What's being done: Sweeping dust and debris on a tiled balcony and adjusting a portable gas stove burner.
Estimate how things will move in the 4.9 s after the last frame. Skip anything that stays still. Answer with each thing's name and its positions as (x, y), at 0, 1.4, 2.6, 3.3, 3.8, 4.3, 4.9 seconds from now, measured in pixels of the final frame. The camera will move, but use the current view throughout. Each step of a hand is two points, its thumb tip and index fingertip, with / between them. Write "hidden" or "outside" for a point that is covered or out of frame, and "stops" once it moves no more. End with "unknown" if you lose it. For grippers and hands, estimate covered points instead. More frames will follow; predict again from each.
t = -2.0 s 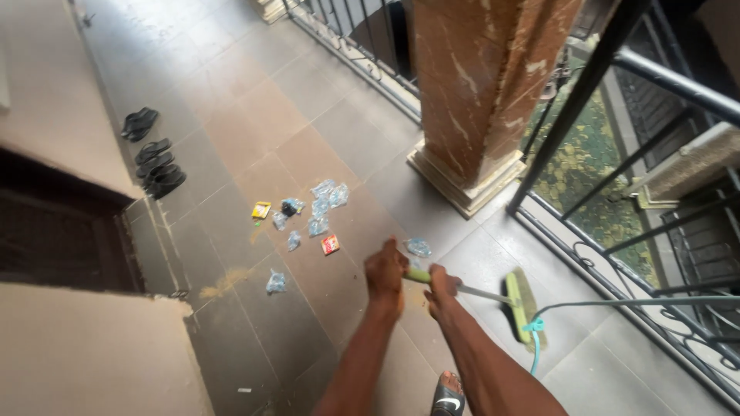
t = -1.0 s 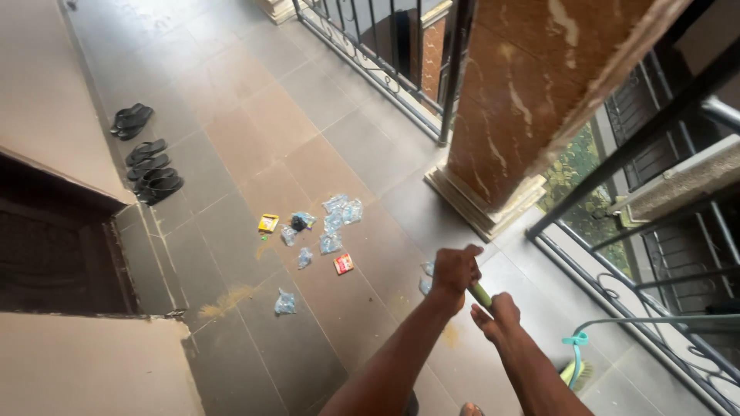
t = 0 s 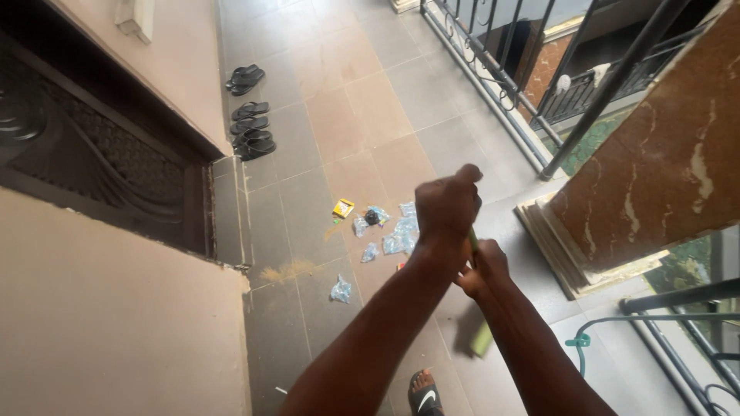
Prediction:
green broom with metal handle: (473, 247) (493, 233) (539, 246) (521, 235) (517, 223) (502, 241) (458, 181)
crumpled clear blue plastic sachet: hidden hidden (463, 187) (463, 187) (463, 187) (463, 187) (436, 178)
bunch of clear blue plastic sachets: (402, 233) (402, 233) (402, 233) (402, 233) (402, 233) (402, 233) (414, 195)
left hand: (477, 177)/(461, 198) (444, 185)/(445, 210) (459, 197)/(458, 213) (452, 197)/(447, 212) (441, 206)/(439, 225) (421, 203)/(418, 220) (395, 171)/(392, 192)
right hand: (470, 240)/(456, 240) (473, 225)/(467, 232) (491, 240)/(492, 238) (479, 230)/(479, 225) (473, 231)/(481, 220) (456, 238)/(454, 238) (423, 197)/(427, 185)

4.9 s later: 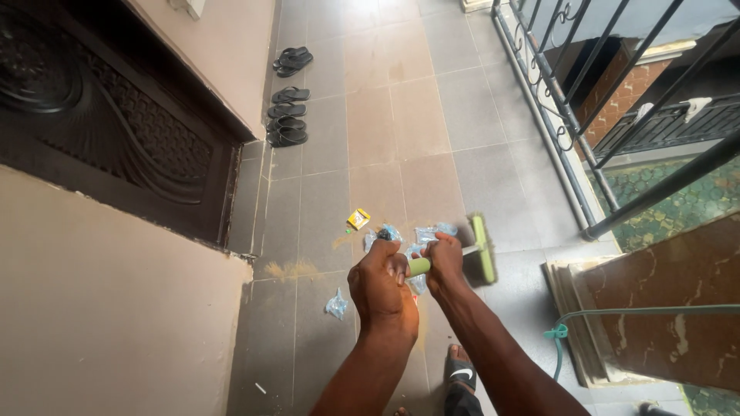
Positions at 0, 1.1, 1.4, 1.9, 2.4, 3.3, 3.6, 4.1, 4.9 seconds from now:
green broom with metal handle: (466, 251) (468, 232) (473, 216) (491, 228) (488, 219) (408, 236) (437, 218) (422, 199) (369, 203)
crumpled clear blue plastic sachet: (446, 231) (439, 220) (439, 220) (439, 220) (439, 220) (439, 220) (439, 220) (439, 220) (382, 222)
bunch of clear blue plastic sachets: (420, 243) (425, 169) (425, 169) (425, 169) (425, 169) (374, 201) (366, 195) (366, 195) (398, 254)
left hand: (390, 243)/(381, 268) (395, 231)/(393, 241) (383, 201)/(381, 213) (420, 228)/(413, 242) (431, 221)/(428, 244) (369, 218)/(367, 239) (359, 201)/(352, 230) (368, 225)/(367, 244) (316, 186)/(325, 211)
right hand: (429, 247)/(436, 233) (433, 247)/(445, 235) (437, 223)/(446, 214) (457, 240)/(459, 237) (457, 235)/(467, 222) (397, 248)/(395, 250) (419, 231)/(422, 232) (402, 249)/(387, 224) (325, 218)/(338, 220)

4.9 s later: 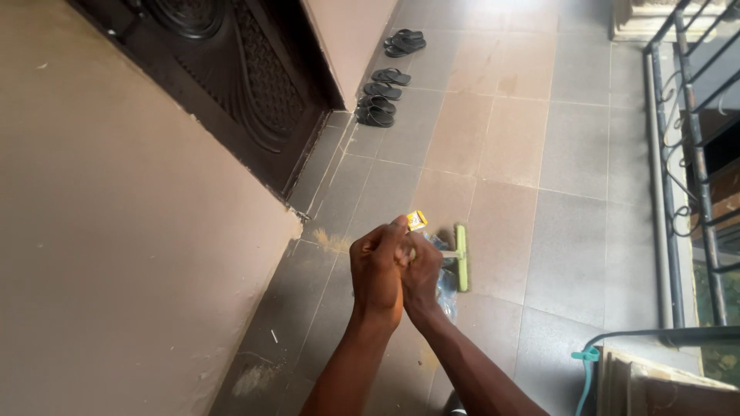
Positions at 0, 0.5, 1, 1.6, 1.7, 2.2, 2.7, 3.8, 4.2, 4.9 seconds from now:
green broom with metal handle: (447, 254) (381, 233) (300, 303) outside outside outside (253, 370) (264, 402) (296, 350) (300, 324)
bunch of clear blue plastic sachets: (446, 289) (422, 270) stops
left hand: (399, 223)/(399, 254) (357, 227)/(374, 204) (319, 291)/(321, 278) (293, 355)/(295, 349) (297, 364)/(297, 361) (290, 377)/(283, 370) (306, 332)/(298, 327) (317, 356)/(323, 357) (349, 314)/(351, 306) (365, 289)/(365, 286)
right hand: (391, 245)/(404, 251) (361, 222)/(372, 232) (306, 268)/(310, 277) (276, 297)/(289, 308) (274, 309)/(286, 322) (265, 370)/(281, 378) (285, 326)/(299, 334) (316, 351)/(325, 363) (315, 313)/(337, 324) (352, 270)/(360, 287)

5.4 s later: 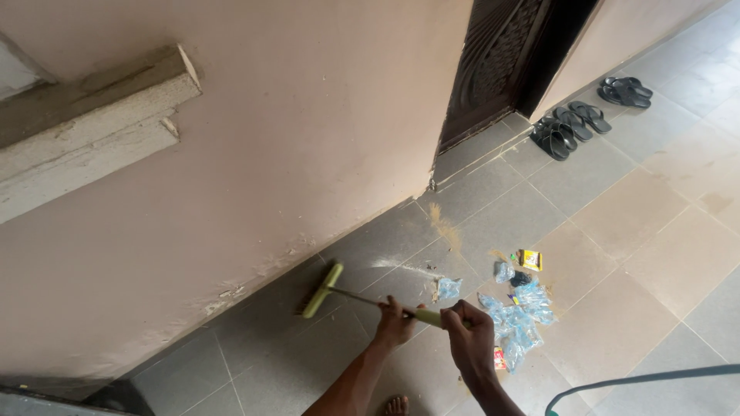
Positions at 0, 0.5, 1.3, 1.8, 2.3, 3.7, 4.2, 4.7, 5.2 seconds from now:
green broom with metal handle: (368, 300) (474, 290) (474, 279) (481, 288) (463, 299) (384, 335) (493, 315) (444, 328) (462, 327)
crumpled clear blue plastic sachet: (447, 288) (447, 288) (447, 288) (447, 288) (447, 288) (447, 288) (505, 308) (516, 309) (516, 309)
bunch of clear blue plastic sachets: (519, 318) (519, 318) (519, 318) (519, 318) (519, 318) (519, 318) (539, 304) (526, 298) (526, 298)
left hand: (421, 305)/(382, 298) (502, 315)/(496, 299) (524, 317)/(515, 307) (519, 330)/(518, 323) (506, 334)/(493, 323) (438, 330)/(426, 333) (530, 334)/(527, 329) (499, 336)/(485, 340) (510, 344)/(498, 344)
right hand: (447, 310)/(448, 326) (519, 305)/(527, 331) (518, 341)/(516, 349) (518, 341)/(523, 356) (512, 349)/(517, 365) (447, 323)/(443, 332) (511, 327)/(517, 343) (534, 338)/(533, 358) (511, 341)/(512, 359)

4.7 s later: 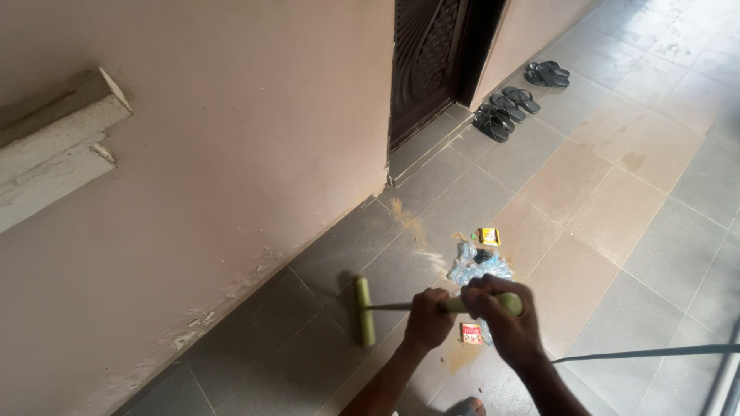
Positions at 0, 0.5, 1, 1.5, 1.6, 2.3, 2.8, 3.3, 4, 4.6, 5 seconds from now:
green broom with metal handle: (402, 306) (421, 303) (390, 272) (346, 249) (345, 245) (418, 190) (464, 172) (447, 186) (452, 184) (520, 171) (476, 185)
left hand: (455, 304)/(444, 310) (468, 310)/(457, 313) (444, 273)/(435, 280) (387, 242)/(378, 250) (384, 240)/(377, 238) (457, 199)/(435, 194) (511, 195)/(501, 200) (480, 220)/(479, 220) (481, 218)/(477, 216) (557, 207)/(547, 212) (497, 228)/(483, 209)
right hand: (474, 294)/(476, 312) (459, 303)/(463, 319) (484, 254)/(482, 270) (396, 213)/(396, 225) (396, 201)/(396, 214) (479, 155)/(474, 168) (556, 150)/(558, 148) (518, 184)/(508, 194) (521, 173)/(513, 185) (597, 142)/(603, 145) (545, 185)/(534, 194)

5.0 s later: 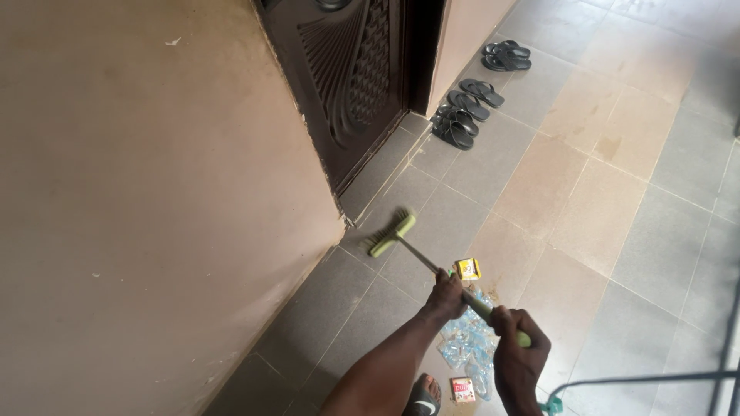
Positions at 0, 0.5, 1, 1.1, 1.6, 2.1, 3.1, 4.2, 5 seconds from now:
green broom with metal handle: (434, 268) (484, 316) (410, 301) (393, 311) (441, 323) (447, 298) (513, 322) (531, 336) (528, 328)
yellow packet: (467, 269) (475, 279) (487, 288) stops
bunch of clear blue plastic sachets: (468, 341) (456, 329) (478, 349) stops
crumpled black scrap: (462, 295) (462, 295) (462, 295) (462, 295) (462, 295) (464, 300) (469, 314) (481, 321) (481, 321)
left hand: (470, 297)/(451, 271) (527, 343)/(504, 328) (466, 319)/(446, 317) (446, 323)/(428, 320) (490, 331)/(478, 332) (504, 314)/(475, 295) (550, 361)/(537, 335) (567, 387)/(569, 364) (551, 382)/(549, 367)
right hand: (511, 310)/(499, 323) (563, 337)/(553, 358) (524, 327)/(511, 336) (495, 323)/(483, 337) (503, 322)/(505, 347) (560, 327)/(545, 342) (581, 349)/(566, 360) (611, 387)/(596, 393) (569, 377)/(561, 384)

